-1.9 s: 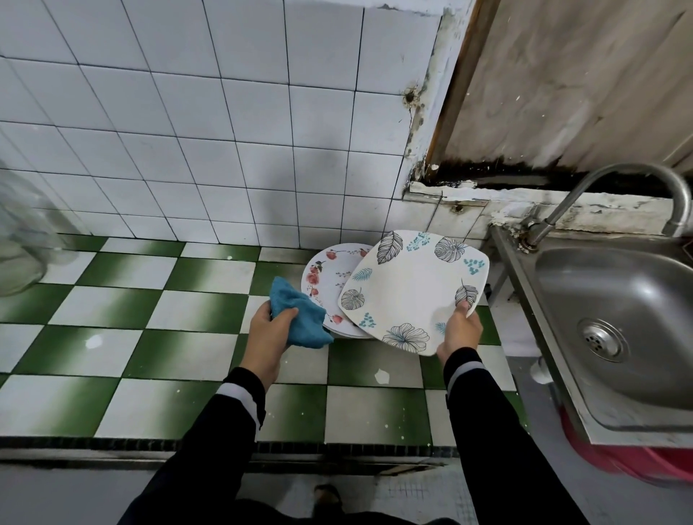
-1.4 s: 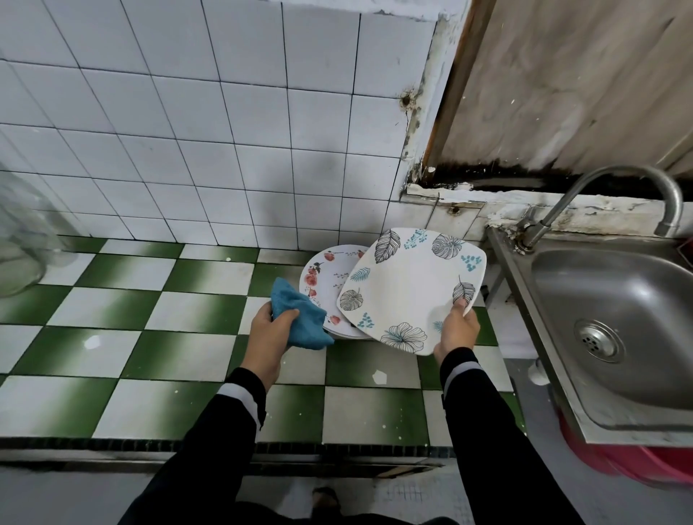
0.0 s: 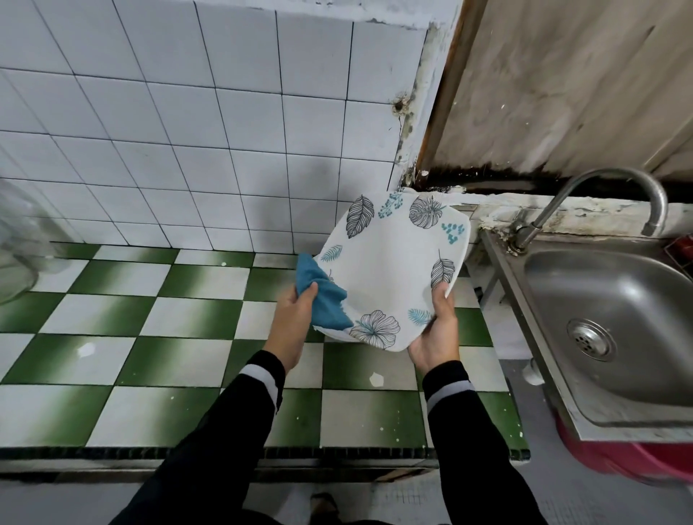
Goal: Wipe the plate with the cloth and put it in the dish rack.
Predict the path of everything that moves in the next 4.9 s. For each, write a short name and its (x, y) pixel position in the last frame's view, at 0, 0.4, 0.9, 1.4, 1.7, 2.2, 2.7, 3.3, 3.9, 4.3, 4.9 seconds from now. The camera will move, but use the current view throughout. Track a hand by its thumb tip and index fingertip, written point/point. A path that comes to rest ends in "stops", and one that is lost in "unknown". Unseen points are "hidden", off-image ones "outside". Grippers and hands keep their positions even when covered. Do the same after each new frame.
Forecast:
square white plate with leaf pattern: (390, 271) (376, 269) (385, 275) (373, 278) (365, 279) (361, 286) (337, 302) (326, 308) (370, 290) (348, 300) (324, 313)
blue cloth: (323, 294) (393, 317) (339, 284) (345, 273) (364, 283) (317, 261) (337, 236) (351, 232) (339, 313) (301, 256) (379, 252)
left hand: (314, 282)/(320, 276) (400, 342)/(403, 304) (356, 304)/(346, 273) (355, 297)/(353, 261) (379, 310)/(374, 272) (333, 280)/(324, 251) (347, 259)/(340, 227) (367, 255)/(356, 221) (341, 341)/(348, 303) (320, 268)/(301, 246) (387, 279)/(391, 239)
right hand: (437, 285)/(428, 272) (427, 280)/(414, 275) (443, 281)/(420, 267) (440, 286)/(410, 275) (422, 279)/(397, 276) (420, 283)/(394, 275) (405, 289)/(376, 288) (397, 290)/(372, 285) (438, 280)/(405, 282) (413, 290)/(385, 282) (405, 289)/(373, 283)

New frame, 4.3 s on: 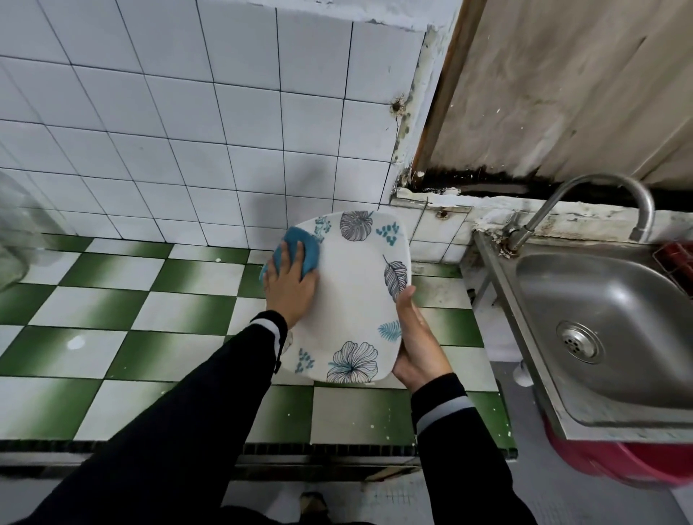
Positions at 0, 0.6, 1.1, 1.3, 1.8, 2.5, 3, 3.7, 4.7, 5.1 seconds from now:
square white plate with leaf pattern: (341, 297) (317, 308) (366, 285) (361, 286) (358, 275) (340, 277) (329, 284) (362, 261) (343, 268) (387, 276)
blue cloth: (296, 252) (374, 250) (320, 283) (343, 305) (373, 307) (233, 235) (359, 240) (352, 297) (304, 190) (305, 174)
left hand: (314, 265)/(296, 242) (380, 276)/(385, 237) (332, 306)/(332, 274) (351, 329)/(355, 294) (362, 322)/(375, 296) (246, 236)/(248, 239) (373, 264)/(370, 227) (367, 319)/(360, 280) (317, 218)/(316, 192) (326, 206)/(320, 187)
right hand: (406, 288)/(379, 280) (397, 287)/(366, 281) (428, 277)/(400, 275) (422, 273)/(398, 271) (402, 247)/(397, 245) (421, 265)/(407, 269) (384, 264)/(372, 263) (413, 255)/(413, 263) (410, 253)/(416, 256) (470, 271)/(469, 260)

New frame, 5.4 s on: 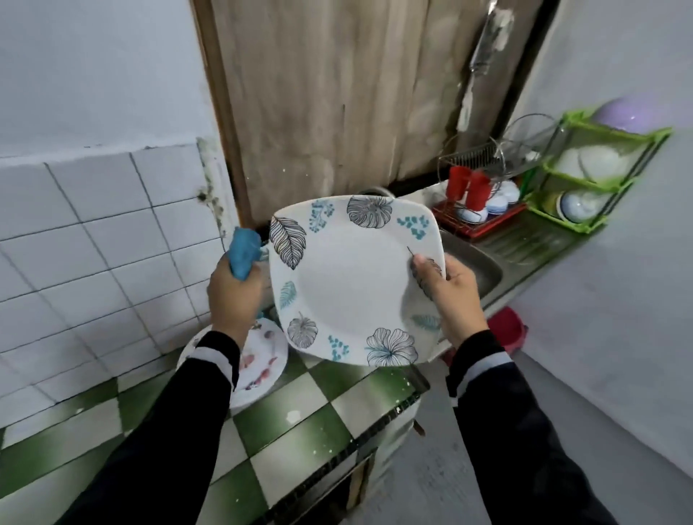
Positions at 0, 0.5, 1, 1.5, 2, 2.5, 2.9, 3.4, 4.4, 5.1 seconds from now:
square white plate with leaf pattern: (357, 280) (580, 233) (675, 185) (641, 97) (601, 95) (571, 111) (563, 117) (597, 107) hidden hidden
blue cloth: (245, 254) (481, 211) (593, 184) (570, 116) (544, 121) (545, 124) (543, 126) (546, 133) (526, 255) (385, 348)
left hand: (255, 264)/(254, 265) (486, 219)/(488, 212) (599, 188)/(603, 185) (572, 120)/(578, 115) (548, 123)/(551, 120) (547, 127)/(552, 122) (544, 130)/(550, 125) (550, 127)/(542, 125) (525, 248)/(516, 243) (385, 343)/(372, 340)
right hand: (416, 257)/(410, 263) (650, 230)/(647, 221) outside (686, 97)/(685, 85) (628, 93)/(630, 81) (588, 104)/(587, 86) (573, 103)/(571, 93) (585, 107)/(584, 92) (518, 238)/(494, 228) (395, 314)/(369, 310)

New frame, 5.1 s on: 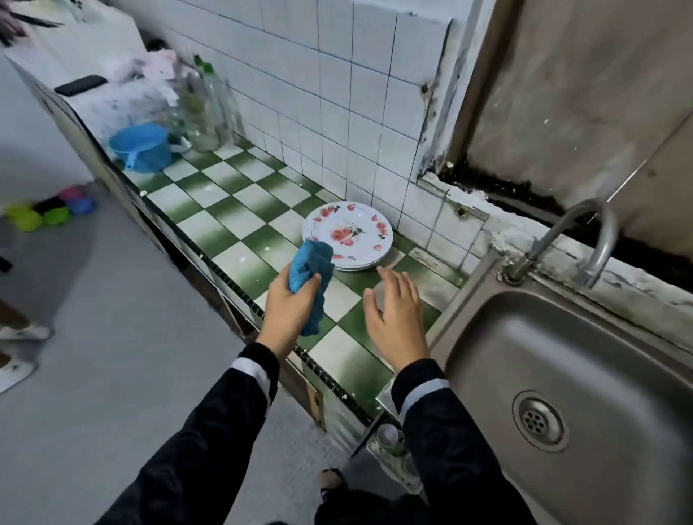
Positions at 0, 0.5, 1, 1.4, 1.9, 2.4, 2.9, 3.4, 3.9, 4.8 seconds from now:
blue cloth: (312, 278) (291, 231) (280, 202) (291, 202) (292, 191) (286, 193) (284, 193) (291, 199) (329, 208) (334, 161)
round white plate with red roses: (346, 233) (346, 233) (346, 233) (346, 234) (349, 239) (349, 246) (346, 243) (343, 214) (335, 189) (319, 182)
left hand: (314, 274)/(314, 262) (295, 230)/(296, 225) (284, 203)/(289, 198) (293, 201)/(297, 199) (295, 191)/(300, 188) (289, 189)/(295, 188) (288, 190)/(293, 189) (295, 192)/(299, 195) (323, 209)/(338, 208) (336, 169)/(346, 156)
right hand: (370, 290)/(379, 273) (340, 257)/(357, 255) (337, 252)/(352, 260) (355, 247)/(373, 266) (358, 262)/(379, 274) (357, 269)/(376, 278) (359, 264)/(374, 266) (376, 213)/(372, 211) (347, 176)/(363, 190) (346, 167)/(348, 171)

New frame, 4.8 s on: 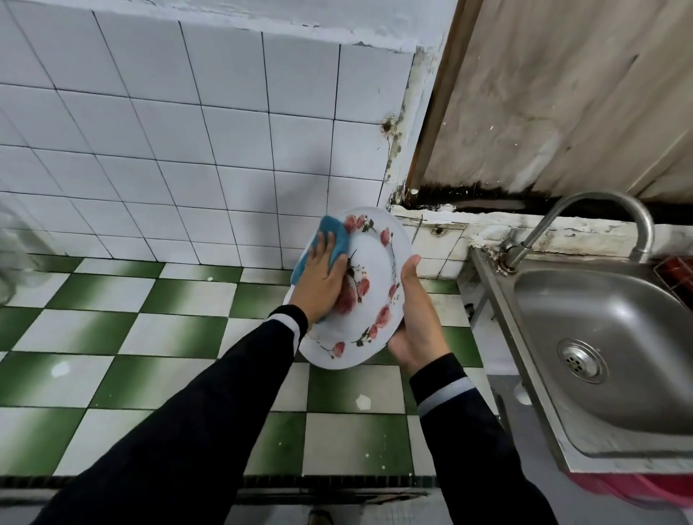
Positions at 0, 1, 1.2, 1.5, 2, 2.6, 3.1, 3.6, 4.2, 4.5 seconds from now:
blue cloth: (324, 246) (312, 240) (328, 286) (360, 260) (355, 308) (334, 279) (259, 294) (319, 274) (348, 249) (299, 274)
round white plate with red roses: (349, 287) (344, 280) (358, 270) (331, 275) (365, 259) (366, 259) (340, 280) (330, 291) (326, 292) (342, 280)
left hand: (343, 256)/(330, 232) (330, 250)/(316, 226) (343, 302)/(338, 273) (376, 275)/(371, 244) (363, 317)/(363, 288) (343, 286)/(335, 265) (257, 269)/(255, 265) (335, 258)/(314, 227) (366, 271)/(360, 227) (310, 257)/(296, 233)
right hand: (409, 258)/(376, 255) (401, 246)/(364, 247) (415, 240)/(383, 238) (399, 251)/(364, 250) (418, 235)/(389, 237) (419, 247)/(395, 244) (413, 280)/(408, 277) (377, 265)/(359, 262) (373, 256)/(353, 256) (400, 254)/(384, 251)

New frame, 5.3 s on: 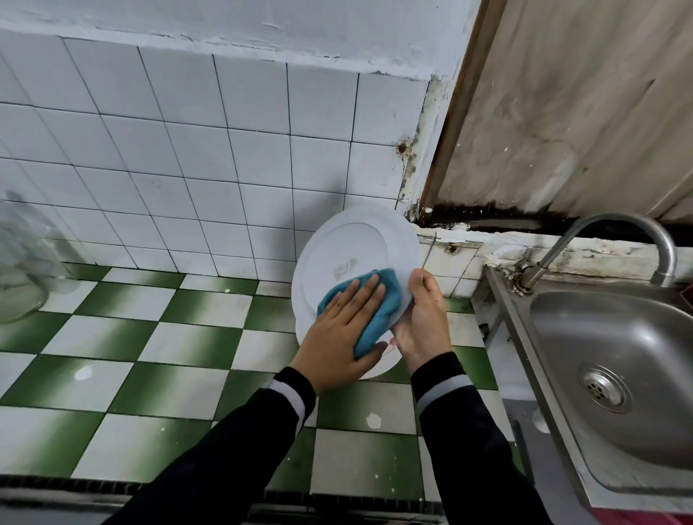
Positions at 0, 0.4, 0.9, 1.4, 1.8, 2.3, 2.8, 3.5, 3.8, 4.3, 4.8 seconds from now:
blue cloth: (368, 306) (344, 311) (305, 290) (266, 326) (288, 346) (536, 380) outside outside outside outside outside
round white plate with red roses: (356, 284) (360, 285) (355, 287) (340, 301) (380, 320) outside outside outside outside outside outside
left hand: (384, 342)/(378, 286) (361, 344)/(350, 288) (328, 292)/(316, 280) (283, 307)/(273, 296) (299, 314)/(294, 318) (560, 365)/(553, 360) outside outside outside outside outside
right hand: (410, 272)/(405, 271) (411, 272)/(405, 269) (406, 285)/(419, 293) (393, 319)/(397, 306) (431, 315)/(427, 303) outside unknown

